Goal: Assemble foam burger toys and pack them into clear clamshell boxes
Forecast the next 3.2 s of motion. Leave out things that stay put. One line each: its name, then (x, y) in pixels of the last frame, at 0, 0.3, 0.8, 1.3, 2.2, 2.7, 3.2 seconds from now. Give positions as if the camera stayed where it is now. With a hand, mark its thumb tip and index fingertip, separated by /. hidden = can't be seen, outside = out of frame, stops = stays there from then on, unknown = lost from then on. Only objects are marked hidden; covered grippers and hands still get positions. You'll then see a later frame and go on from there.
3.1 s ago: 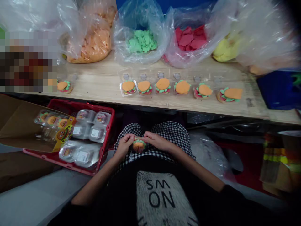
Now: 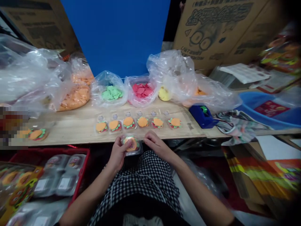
foam burger in clear clamshell: (131, 145) (118, 149) (91, 156) (33, 180) (8, 216) hidden hidden
left hand: (131, 142)/(127, 137) (119, 146)/(116, 141) (92, 153)/(92, 149) (11, 193)/(15, 179) outside unknown
right hand: (146, 140)/(147, 144) (129, 142)/(132, 146) (108, 150)/(113, 151) (74, 172)/(79, 178) (82, 174)/(87, 176) unknown

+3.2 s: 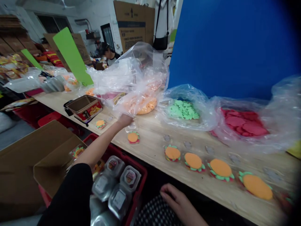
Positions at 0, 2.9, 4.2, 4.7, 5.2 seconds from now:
foam burger in clear clamshell: hidden (190, 217) outside outside outside
right hand: (162, 192)/(162, 194) outside/(209, 221) outside (170, 222)/(161, 211) outside

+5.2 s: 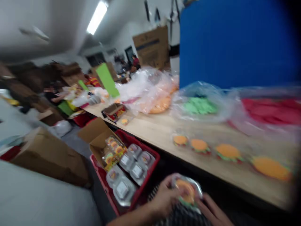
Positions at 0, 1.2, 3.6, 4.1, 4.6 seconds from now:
foam burger in clear clamshell: (186, 191) (189, 218) hidden hidden (189, 219)
left hand: (184, 193)/(181, 179) (183, 204)/(183, 207) unknown
right hand: (194, 197)/(195, 200) (195, 214)/(202, 224) unknown

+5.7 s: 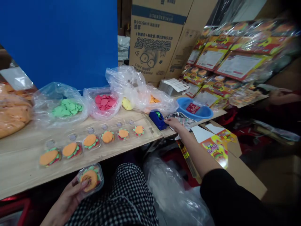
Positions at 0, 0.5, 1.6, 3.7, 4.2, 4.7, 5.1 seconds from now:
foam burger in clear clamshell: (90, 180) (88, 172) (77, 173) outside stops
foam burger in clear clamshell: outside outside outside outside outside outside (5, 181)
left hand: (92, 183)/(91, 173) (87, 173)/(89, 166) (52, 188)/(56, 182) unknown
right hand: (165, 121)/(166, 122) (168, 124)/(170, 127) (66, 184)/(76, 172) outside unknown

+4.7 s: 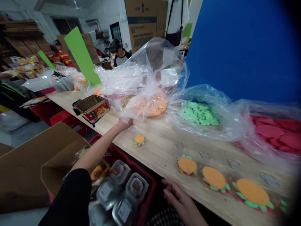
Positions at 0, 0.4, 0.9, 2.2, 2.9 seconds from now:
foam burger in clear clamshell: (137, 141) (153, 148) (155, 149) hidden (138, 203)
right hand: (165, 189)/(162, 182) (158, 161)/(161, 153) (160, 162)/(161, 153) unknown

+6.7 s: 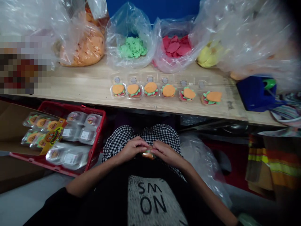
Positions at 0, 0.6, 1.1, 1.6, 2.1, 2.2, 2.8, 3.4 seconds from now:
foam burger in clear clamshell: (148, 154) hidden hidden (153, 147) (157, 138) (160, 137) (170, 126) (181, 118)
left hand: (147, 150)/(149, 149) (149, 149)/(153, 149) (136, 126)/(140, 121) (153, 152)/(151, 142) (159, 144)/(160, 131) (162, 143)/(162, 128) (174, 134)/(172, 117) (185, 116)/(181, 111)
right hand: (151, 151)/(156, 155) (149, 150)/(147, 152) unknown

